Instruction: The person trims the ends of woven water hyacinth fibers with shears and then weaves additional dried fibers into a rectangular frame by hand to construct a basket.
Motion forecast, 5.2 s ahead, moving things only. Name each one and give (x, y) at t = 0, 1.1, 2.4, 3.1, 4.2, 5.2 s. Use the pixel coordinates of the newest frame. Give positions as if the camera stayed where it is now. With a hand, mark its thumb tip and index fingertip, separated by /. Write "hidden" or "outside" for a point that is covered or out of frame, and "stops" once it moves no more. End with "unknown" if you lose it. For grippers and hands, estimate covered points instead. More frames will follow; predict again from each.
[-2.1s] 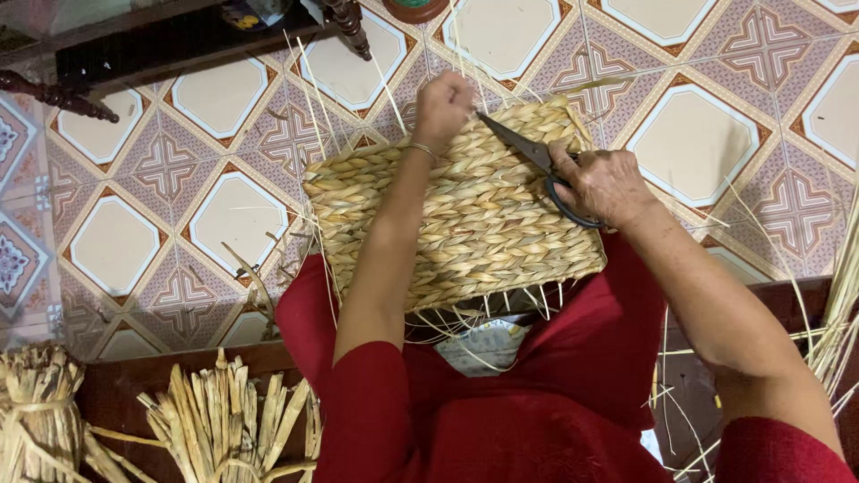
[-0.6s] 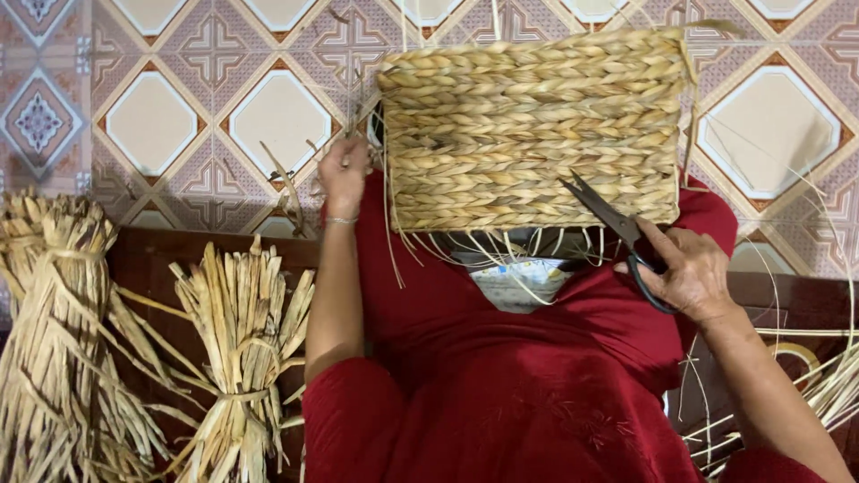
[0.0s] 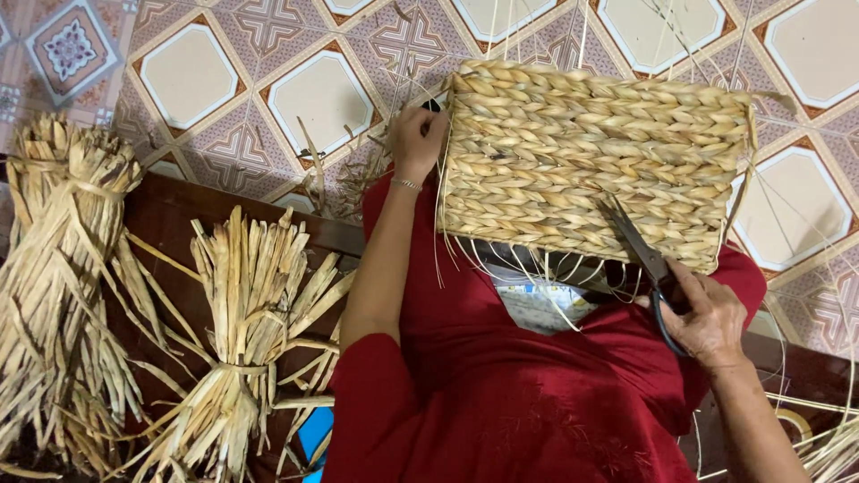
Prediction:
black-handled metal shears: (650, 260) (758, 161) outside (821, 285) (719, 406) (707, 384)
woven hyacinth basket with yellow rectangular frame: (591, 164) (570, 178) (615, 198) (563, 202) (592, 204) (578, 208)
left hand: (444, 114)/(434, 121) (449, 92)/(442, 95) (455, 235)/(450, 186) (420, 267)/(404, 255) (685, 315)/(683, 299) (658, 281)/(659, 272)
right hand: (644, 300)/(671, 259) (747, 175)/(759, 170) (788, 281)/(814, 271) (808, 301)/(778, 289) (695, 434)/(744, 410) (684, 413)/(727, 382)

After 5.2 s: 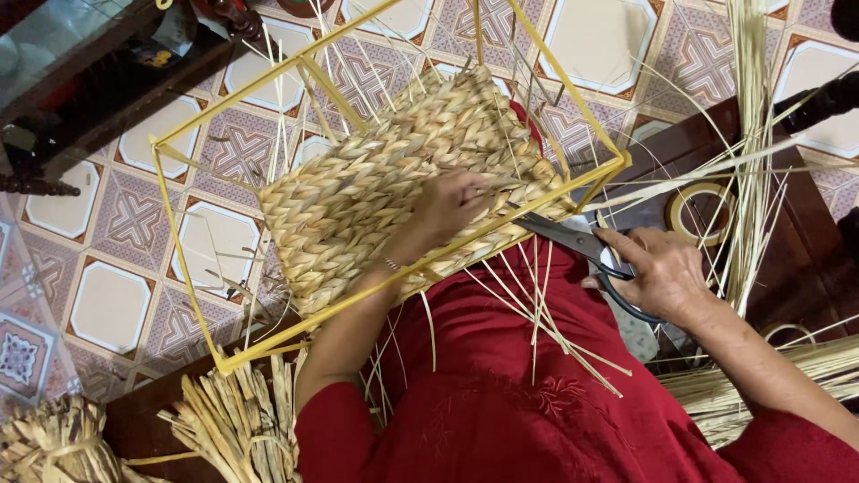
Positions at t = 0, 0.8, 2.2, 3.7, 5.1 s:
black-handled metal shears: (588, 246) (568, 243) (549, 212) (494, 162) (534, 211)
woven hyacinth basket with yellow rectangular frame: (403, 185) (410, 183) (408, 195) (405, 218) (412, 187)
left hand: (488, 198)/(486, 189) (492, 179)/(490, 185) (492, 146)/(484, 159) (471, 87)/(470, 88) (457, 165)/(451, 173)
right hand: (588, 283)/(600, 232) (581, 289)/(574, 229) (606, 205)/(535, 232) (533, 159)/(477, 175) (594, 192)/(526, 234)

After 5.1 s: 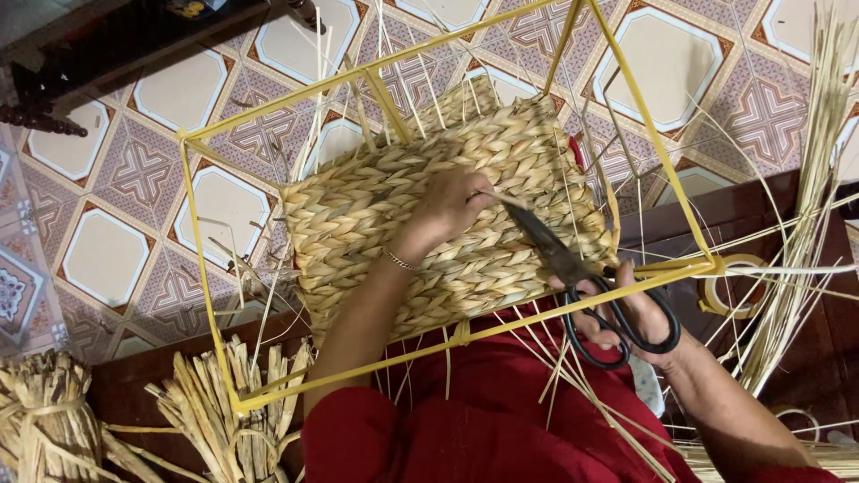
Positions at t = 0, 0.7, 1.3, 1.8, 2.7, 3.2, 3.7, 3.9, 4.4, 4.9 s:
black-handled metal shears: (568, 266) (560, 264) (520, 221) (512, 206) (509, 197) (501, 215) (469, 246) (461, 248) (457, 244) (452, 244)
left hand: (493, 200)/(485, 207) (493, 199)/(485, 205) (437, 145)/(437, 149) (445, 144)/(442, 153) (454, 142)/(448, 147) (327, 175)/(324, 175) (382, 217)/(377, 211) (383, 210)/(380, 219) (366, 215)/(362, 220) (360, 210)/(363, 218)
right hand: (636, 263)/(553, 285) (604, 258)/(545, 283) (521, 262)/(541, 207) (519, 251)/(533, 193) (520, 235)/(526, 184) (517, 252)/(522, 199) (495, 282)/(478, 230) (487, 285)/(471, 230) (485, 280)/(464, 226) (481, 275)/(463, 228)

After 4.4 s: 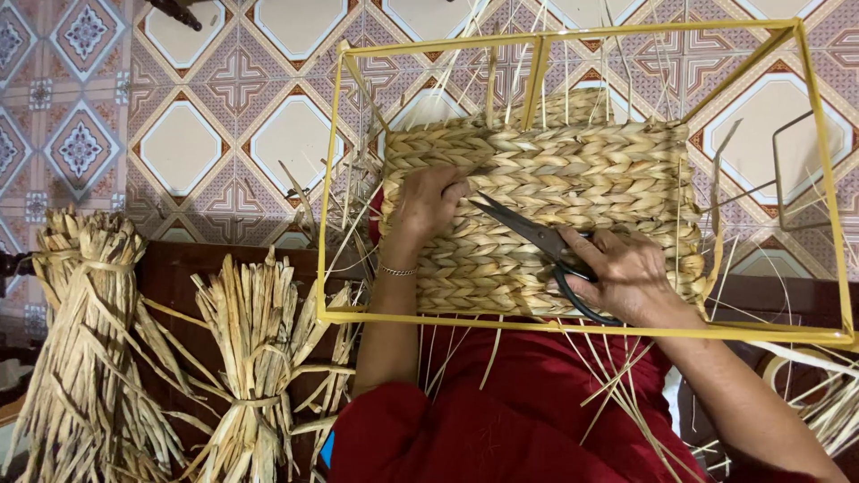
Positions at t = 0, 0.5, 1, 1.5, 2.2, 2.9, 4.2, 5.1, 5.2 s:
black-handled metal shears: (548, 243) (538, 241) (564, 262) (546, 263) (559, 240) (528, 228) (533, 234) (520, 202) (516, 197)
woven hyacinth basket with yellow rectangular frame: (540, 212) (543, 216) (547, 210) (542, 212) (547, 214) (543, 212) (528, 185) (535, 203) (535, 203)
left hand: (465, 185)/(458, 189) (457, 178)/(455, 187) (451, 201)/(450, 203) (455, 218)/(453, 227) (424, 204)/(427, 209) (397, 368)/(402, 357) (443, 229)/(452, 197) (336, 192)/(338, 181) (336, 163)/(337, 149)
right hand: (563, 287)/(563, 227) (556, 281)/(556, 229) (588, 314)/(586, 254) (566, 307)/(561, 247) (576, 280)/(577, 232) (557, 267)/(542, 213) (576, 276)/(548, 221) (547, 243)/(534, 192) (545, 234)/(532, 182)

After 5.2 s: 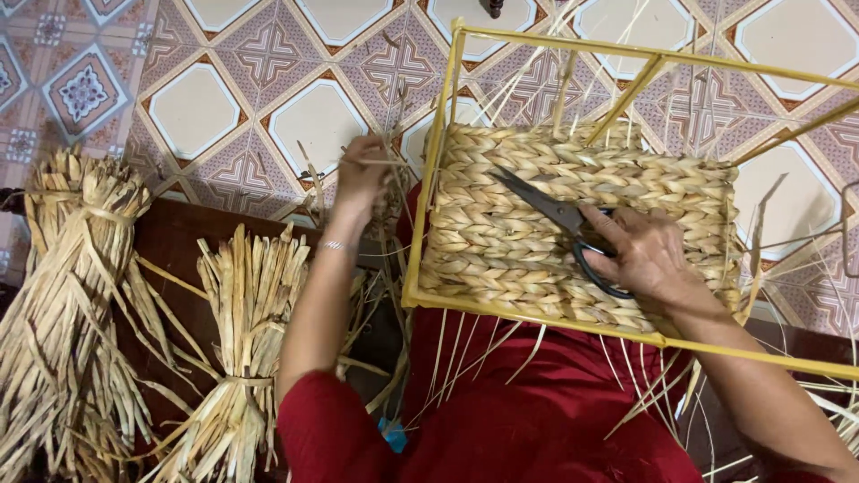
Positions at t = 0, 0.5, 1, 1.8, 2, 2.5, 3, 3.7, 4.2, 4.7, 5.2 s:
black-handled metal shears: (565, 217) (556, 198) (567, 220) (548, 215) (549, 218) (540, 210) (573, 221) (516, 238) (494, 236) (489, 239) (480, 238)
left hand: (389, 154)/(392, 141) (467, 155)/(465, 145) (479, 170)/(457, 166) (476, 184)/(470, 179) (477, 185)/(471, 178) (476, 184)/(470, 174) (419, 164)/(418, 164) (429, 211)/(420, 207) (422, 207)/(420, 200) stops
right hand: (587, 257)/(585, 206) (573, 237)/(574, 186) (592, 260)/(585, 209) (575, 252)/(565, 204) (574, 255)/(563, 206) (565, 244)/(555, 196) (588, 253)/(593, 207) (548, 272)/(530, 221) (524, 271)/(508, 216) (532, 248)/(505, 214) (524, 227)/(494, 213)

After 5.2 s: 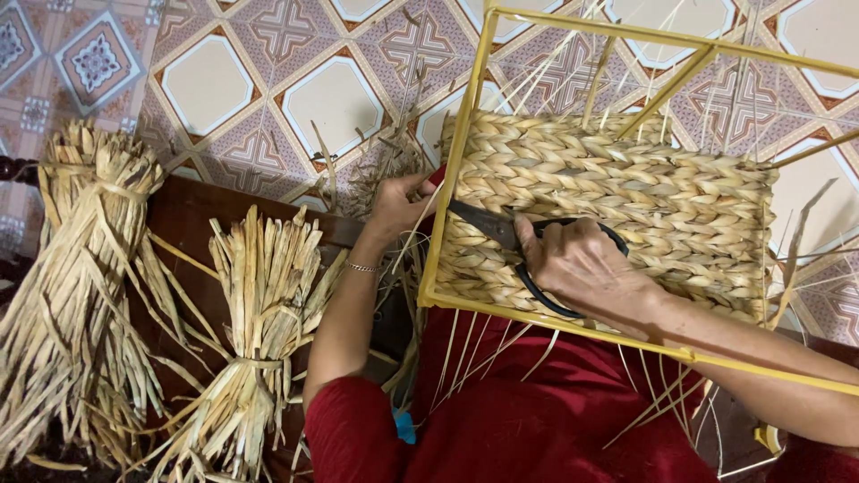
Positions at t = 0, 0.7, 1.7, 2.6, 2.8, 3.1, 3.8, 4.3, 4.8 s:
black-handled metal shears: (507, 232) (578, 231) (626, 191) (681, 294) (704, 325) (736, 374) (704, 415) (723, 453) (723, 453)
woven hyacinth basket with yellow rectangular frame: (607, 223) (613, 228) (609, 223) (605, 214) (650, 225) (652, 227) (654, 255) (675, 231) (594, 217)
left hand: (443, 197)/(437, 195) (393, 183)/(394, 155) (459, 161)/(448, 158) (446, 142)/(439, 157) (396, 173)/(390, 146) (411, 218)/(418, 200) (528, 201)/(499, 213) (567, 174)/(525, 178) (551, 163)/(531, 168)
right hand: (553, 223)/(523, 207) (592, 250)/(591, 210) (612, 213)/(627, 173) (672, 336)/(697, 296) (693, 369)/(724, 336) (718, 406)/(751, 379) (678, 438)/(716, 429) (766, 353)/(824, 329) (747, 278)/(738, 278)

